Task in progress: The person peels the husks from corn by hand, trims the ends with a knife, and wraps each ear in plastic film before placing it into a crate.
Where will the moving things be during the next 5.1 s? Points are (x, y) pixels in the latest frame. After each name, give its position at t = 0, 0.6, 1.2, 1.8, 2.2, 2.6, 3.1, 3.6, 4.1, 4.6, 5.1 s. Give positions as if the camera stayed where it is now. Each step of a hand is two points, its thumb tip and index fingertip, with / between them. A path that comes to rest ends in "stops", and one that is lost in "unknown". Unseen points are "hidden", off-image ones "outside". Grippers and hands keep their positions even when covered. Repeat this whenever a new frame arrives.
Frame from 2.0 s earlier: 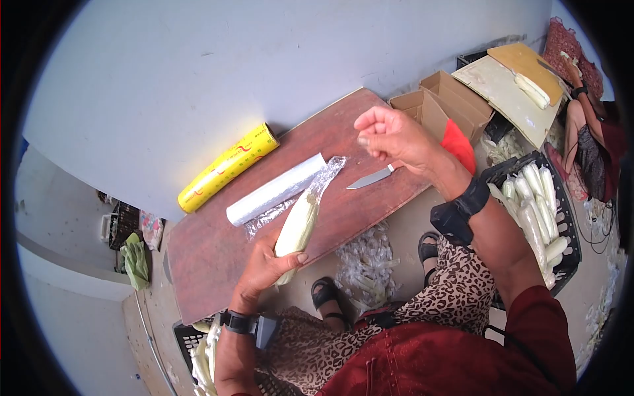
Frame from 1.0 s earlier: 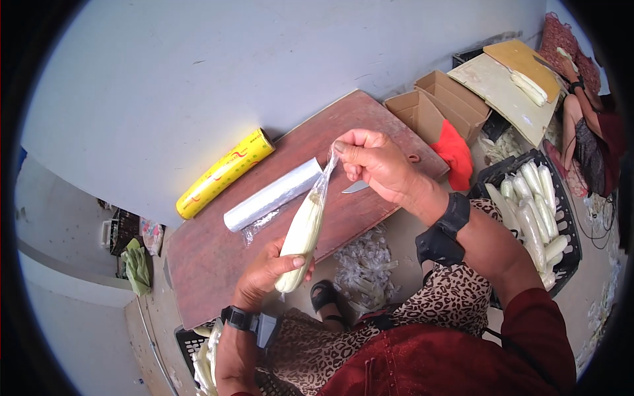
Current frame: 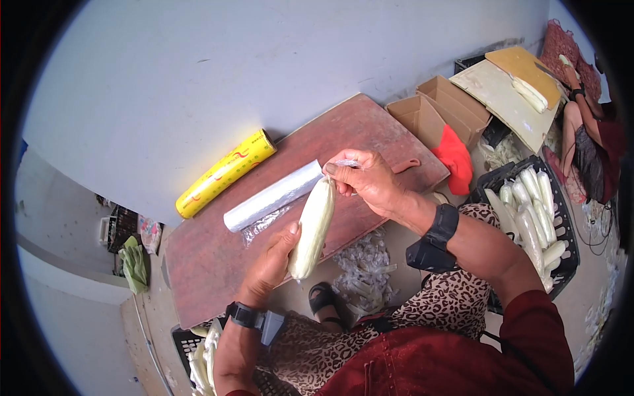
ear of corn wrapped in clear film: (313, 229) (312, 225) (323, 235) (320, 241) (321, 237) (317, 244) (314, 246) (317, 243) (324, 255) (322, 257) (339, 274)
left hand: (292, 224)/(313, 222) (287, 215)/(322, 217) (309, 235)/(326, 221) (326, 248)/(330, 223) (308, 225)/(323, 214) (322, 240)/(327, 217) (321, 234)/(323, 223) (309, 220)/(323, 216) (333, 237)/(332, 220) (341, 242)/(328, 237) (337, 248)/(334, 247)
right hand: (327, 168)/(324, 174) (328, 158)/(324, 165) (324, 171)/(321, 176) (319, 181)/(319, 186) (321, 177)/(320, 182) (318, 185)/(318, 193) (321, 183)/(323, 191) (323, 179)/(325, 187) (317, 191)/(320, 196) (323, 195)/(325, 199) (324, 212)/(327, 215)

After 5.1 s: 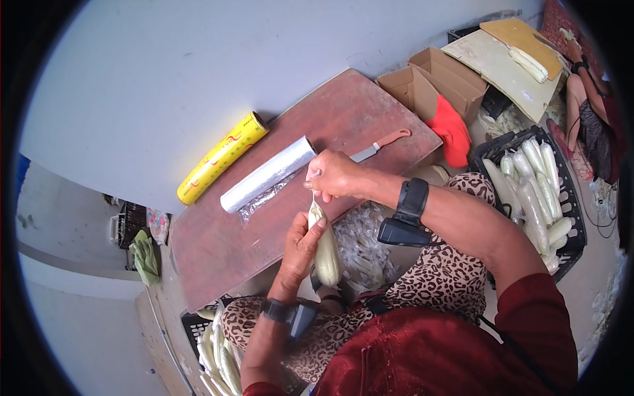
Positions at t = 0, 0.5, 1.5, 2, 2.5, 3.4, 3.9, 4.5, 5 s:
ear of corn wrapped in clear film: (325, 247) (330, 258) (339, 263) (342, 261) (343, 262) (343, 262) (344, 260) (342, 264) (341, 273)
knife with an orange handle: (376, 147) (376, 147) (376, 147) (369, 152) (380, 145) (337, 214) (338, 216) (335, 216) (346, 217)
left hand: (322, 220)/(320, 220) (322, 223)/(333, 218) (330, 224)/(338, 234) (329, 223)/(338, 233) (329, 223)/(338, 233) (329, 222)/(340, 228) (330, 222)/(341, 231) (329, 223)/(340, 234) (330, 239)/(339, 247)
right hand: (307, 185)/(310, 188) (314, 202)/(320, 204) (321, 212)/(326, 205) (360, 146)/(361, 137) (386, 150)/(385, 142) (344, 218)/(344, 208) (346, 221)/(343, 211) (351, 224)/(339, 214) (361, 223)/(354, 218)

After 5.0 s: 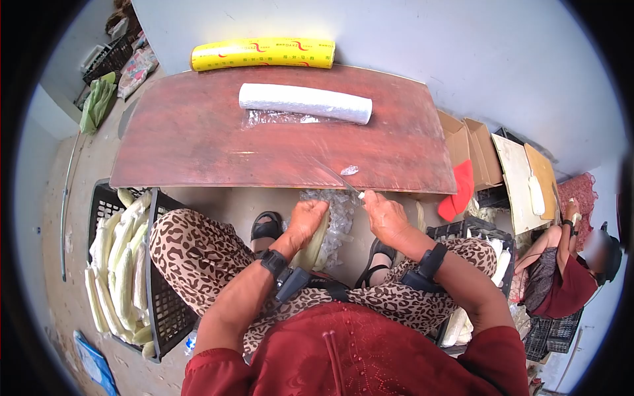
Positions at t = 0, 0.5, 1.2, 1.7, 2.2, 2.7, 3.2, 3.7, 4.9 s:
ear of corn wrapped in clear film: (314, 241) (334, 247) (346, 227) (347, 228) (356, 220) (357, 205) (356, 195) (356, 201) (517, 167)
knife with an orange handle: (358, 193) (359, 198) (374, 157) (378, 162) stops
left hand: (325, 202)/(328, 215) (358, 215)/(364, 225) (380, 174)/(384, 201) (367, 165)/(378, 181) (366, 158)/(383, 179) (380, 201)/(382, 179) (376, 204)/(372, 178) (376, 194)/(369, 175) (389, 180)/(384, 163)
right hand: (371, 208)/(369, 200) (370, 207)/(367, 198) (377, 172)/(374, 161) (366, 184)/(357, 179) (373, 167)/(367, 172) (380, 159)/(375, 162) (378, 160)/(380, 163) (371, 171)/(374, 155) (522, 169)/(553, 138)

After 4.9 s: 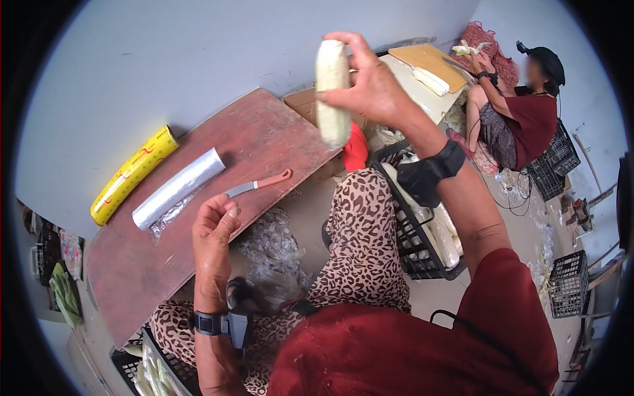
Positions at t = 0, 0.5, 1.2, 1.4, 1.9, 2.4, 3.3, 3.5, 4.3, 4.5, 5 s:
ear of corn wrapped in clear film: (333, 93) (422, 147) (414, 170) (414, 176) (412, 173) (411, 168) (406, 173) stops
left hand: (233, 209)/(228, 197) (236, 203)/(232, 192) (252, 204)/(248, 199) (254, 209)/(250, 201) (259, 210)/(256, 205) (260, 214)/(256, 208) (268, 218)/(262, 210) (266, 214)/(259, 207) (265, 209)/(258, 203) stops
right hand: (324, 94)/(329, 38) (414, 149)/(416, 117) (416, 174)/(431, 167) (418, 187)/(429, 179) (420, 185)/(426, 175) (415, 170)/(427, 166) (421, 164)/(427, 156) (431, 128)/(440, 120) (436, 89)/(450, 80) (434, 91)/(450, 81) (430, 88)/(437, 94)

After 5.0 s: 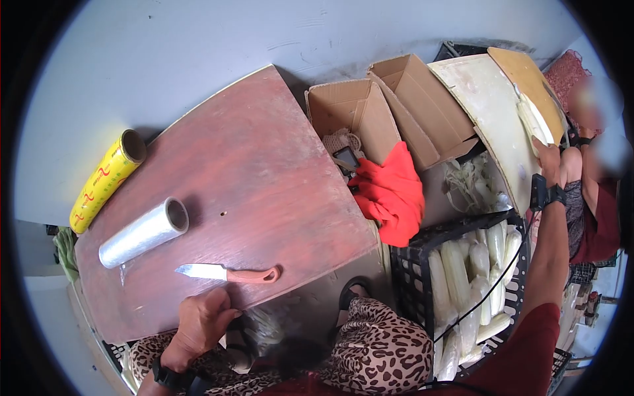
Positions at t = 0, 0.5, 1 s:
pale trimmed ear of corn: (532, 126) (483, 156) outside
left hand: (235, 315)/(223, 311) (234, 316)/(223, 310) (116, 383)/(161, 368)
right hand: (533, 137)/(537, 147) (520, 202)/(531, 158) outside

